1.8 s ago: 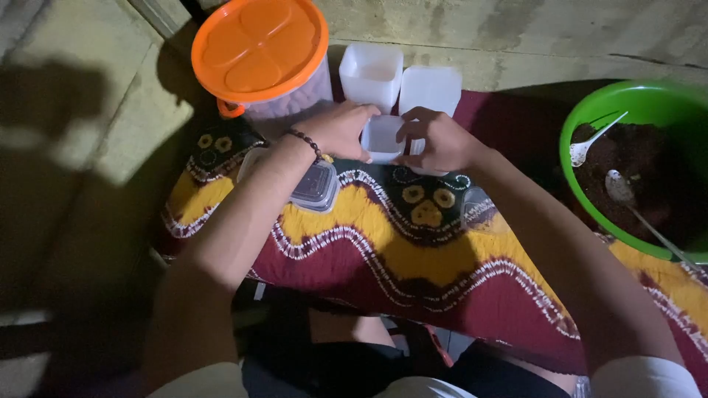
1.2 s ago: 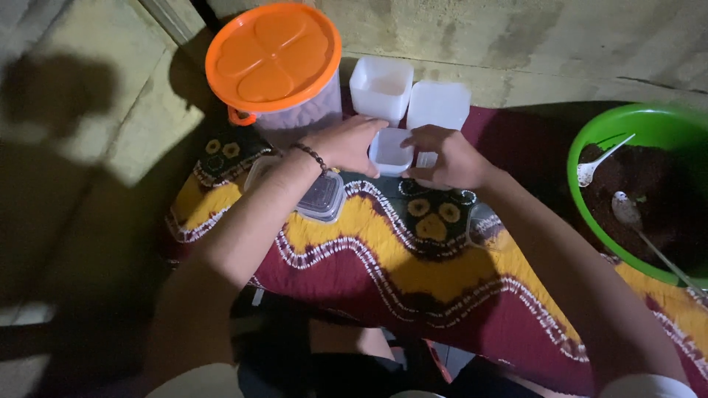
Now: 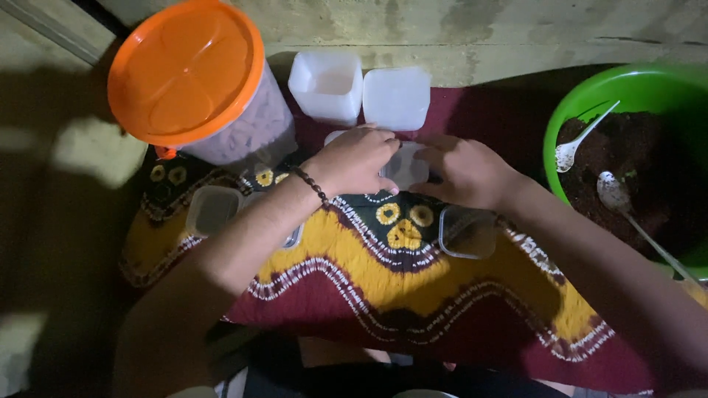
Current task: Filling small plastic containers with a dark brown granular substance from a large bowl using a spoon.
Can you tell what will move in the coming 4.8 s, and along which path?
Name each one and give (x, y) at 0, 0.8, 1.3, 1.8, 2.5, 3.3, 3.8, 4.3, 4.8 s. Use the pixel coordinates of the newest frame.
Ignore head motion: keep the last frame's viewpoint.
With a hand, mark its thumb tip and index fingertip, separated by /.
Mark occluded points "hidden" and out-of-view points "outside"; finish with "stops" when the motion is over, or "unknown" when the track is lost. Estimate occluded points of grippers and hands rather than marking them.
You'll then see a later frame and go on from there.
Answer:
small clear plastic container: (467, 232) (467, 232) (467, 232) (467, 232) (466, 232) (439, 247) (431, 274) (434, 266) (434, 266)
clear square plastic lid: (406, 165) (415, 167) (440, 189) (471, 234) (473, 233) (445, 250) (436, 280) (442, 257) (442, 186)
left hand: (395, 192)/(391, 154) (400, 190)/(400, 148) (431, 221)/(430, 159) (463, 270)/(469, 195) (462, 267)/(471, 200) (434, 285)/(445, 227) (427, 313)/(436, 256) (435, 293)/(441, 232) (437, 216)/(430, 170)
right hand: (408, 192)/(407, 156) (416, 193)/(417, 158) (447, 224)/(447, 174) (474, 271)/(472, 214) (475, 278)/(482, 223) (458, 293)/(464, 252) (439, 317)/(452, 270) (453, 297)/(453, 235) (448, 219)/(464, 164)

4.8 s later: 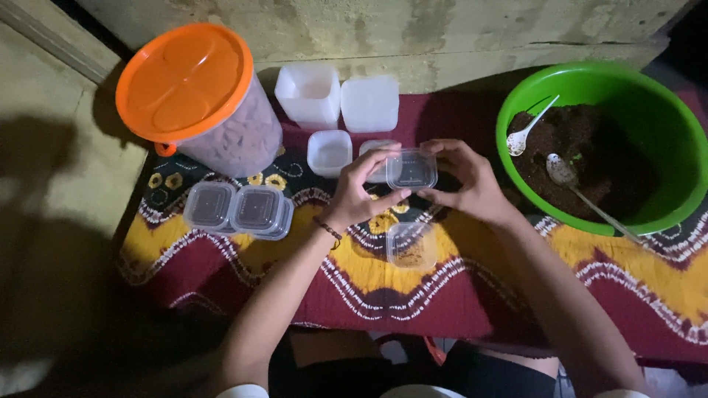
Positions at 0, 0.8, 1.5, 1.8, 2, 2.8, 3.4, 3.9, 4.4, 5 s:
clear square plastic lid: (412, 169) (414, 176) (409, 178) (410, 178) (412, 170) (412, 176) (413, 182) (427, 181) (427, 188) (423, 191)
left hand: (409, 195)/(400, 155) (409, 204)/(401, 161) (402, 196)/(401, 169) (398, 191)/(401, 164) (402, 189)/(393, 143) (404, 204)/(392, 147) (404, 211)/(392, 158) (404, 210)/(398, 170) (402, 203)/(410, 189) (407, 206)/(410, 198)
right hand: (419, 198)/(429, 149) (419, 206)/(428, 163) (437, 195)/(423, 175) (440, 191)/(427, 175) (442, 183)/(439, 159) (423, 194)/(429, 152) (419, 213)/(427, 157) (434, 208)/(441, 173) (437, 215)/(438, 185) (433, 214)/(440, 191)

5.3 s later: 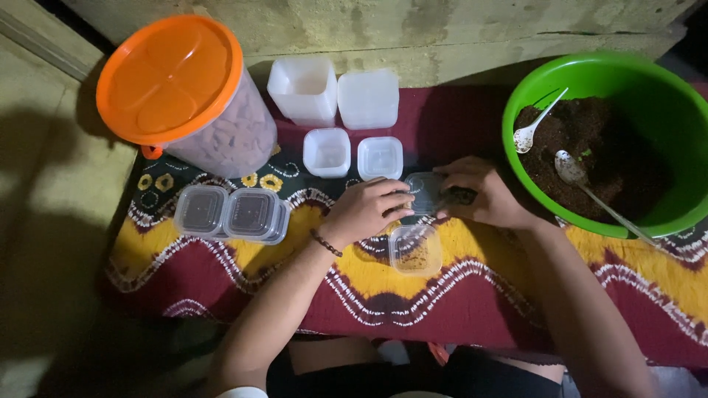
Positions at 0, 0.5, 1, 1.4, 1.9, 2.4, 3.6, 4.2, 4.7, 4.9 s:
small clear plastic container: (415, 250) (415, 250) (415, 250) (415, 250) (415, 250) (415, 250) (502, 208) (497, 186) (489, 182) (487, 184)
long metal spoon: (600, 203) (600, 203) (600, 203) (600, 203) (600, 203) (600, 203) (603, 191) (588, 183) (597, 141) (587, 135)
left hand: (410, 211)/(410, 201) (408, 211)/(409, 200) (403, 206)/(406, 199) (389, 238)/(392, 220) (369, 279)/(364, 236) (383, 291)/(368, 232) (510, 246)/(495, 175) (507, 218)/(484, 153) (495, 213)/(462, 149) (496, 215)/(462, 151)
right hand: (439, 215)/(442, 192) (438, 215)/(439, 191) (451, 207)/(446, 172) (477, 255)/(475, 205) (483, 287)/(490, 229) (496, 286)/(500, 234) (640, 222)/(636, 246) (630, 205)/(628, 194) (628, 133)/(638, 110) (604, 115)/(605, 107)

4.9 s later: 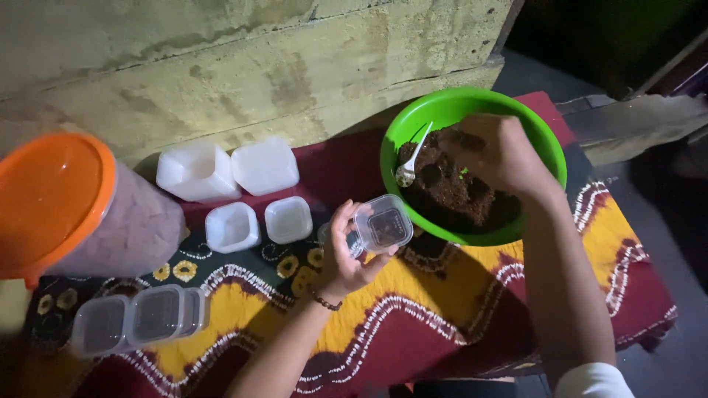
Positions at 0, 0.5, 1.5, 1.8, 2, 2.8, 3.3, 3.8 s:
small clear plastic container: (383, 223) (380, 222) (380, 219) (379, 221) (377, 212) (410, 167) (415, 168) (420, 171)
long metal spoon: (447, 165) (462, 156) (463, 156) (464, 160) (466, 158) (472, 146) (478, 147) (505, 146)
left hand: (392, 252)/(347, 203) (391, 248)/(342, 202) (384, 247)/(336, 203) (395, 246)/(352, 203) (395, 238)/(351, 196) (425, 188)/(383, 150) (429, 190)/(389, 148) (437, 195)/(396, 151)
right hand: (446, 150)/(446, 144) (466, 129)/(466, 133) (458, 149)/(460, 150) (462, 151)/(469, 158) (463, 146)/(471, 156) (470, 137)/(485, 133) (482, 137)/(486, 134) (525, 126)/(529, 104)

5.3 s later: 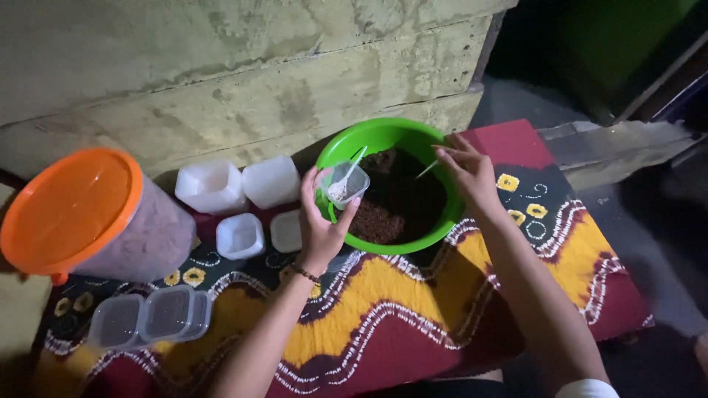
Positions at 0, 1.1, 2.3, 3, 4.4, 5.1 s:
small clear plastic container: (344, 185) (338, 202) (346, 203) (347, 206) (338, 208) (333, 204)
long metal spoon: (429, 168) (394, 183) (419, 146) (378, 175) (358, 192) (353, 198)
left hand: (356, 201)/(311, 169) (347, 219)/(305, 191) (357, 222)/(324, 194) (360, 226)/(314, 195) (347, 228)/(298, 202) (345, 224)/(293, 201)
right hand: (432, 150)/(429, 155) (392, 164)/(389, 171) (443, 114)/(438, 130) (387, 148)/(382, 159) (379, 166)/(372, 177) (363, 182)/(362, 189)

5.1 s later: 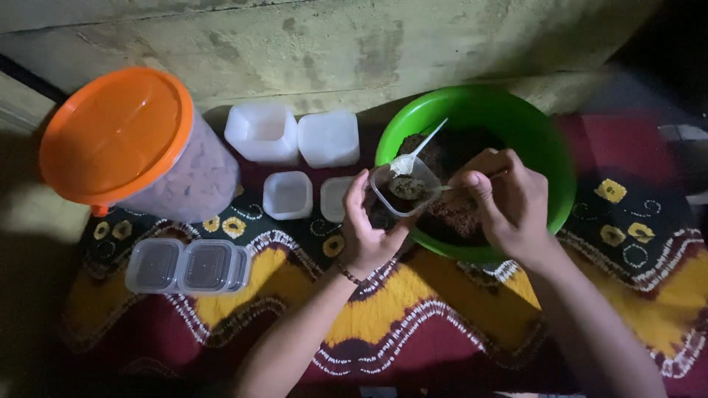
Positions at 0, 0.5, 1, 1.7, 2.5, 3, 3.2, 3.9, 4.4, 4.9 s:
small clear plastic container: (405, 186) (407, 191) (409, 192) (418, 214) (422, 212) (407, 195) (406, 192) (399, 194) (405, 196) (404, 198)
long metal spoon: (445, 189) (449, 186) (464, 179) (470, 188) (474, 187) (447, 192) (445, 193) (440, 201) (448, 197) (444, 196)
left hand: (414, 212)/(359, 174) (411, 222)/(361, 179) (404, 221)/(377, 170) (401, 243)/(394, 184) (414, 246)/(410, 186) (409, 227)/(374, 187) (406, 223)/(370, 188) (425, 212)/(373, 175) (409, 228)/(375, 192) (411, 232)/(381, 187)
right hand: (465, 172)/(459, 180) (479, 168)/(468, 177) (506, 150)/(492, 161) (523, 152)/(518, 155) (526, 152)/(517, 158) (476, 174)/(470, 181) (477, 177)/(470, 185) (461, 207)/(461, 212) (474, 186)/(471, 199) (478, 185)/(472, 198)

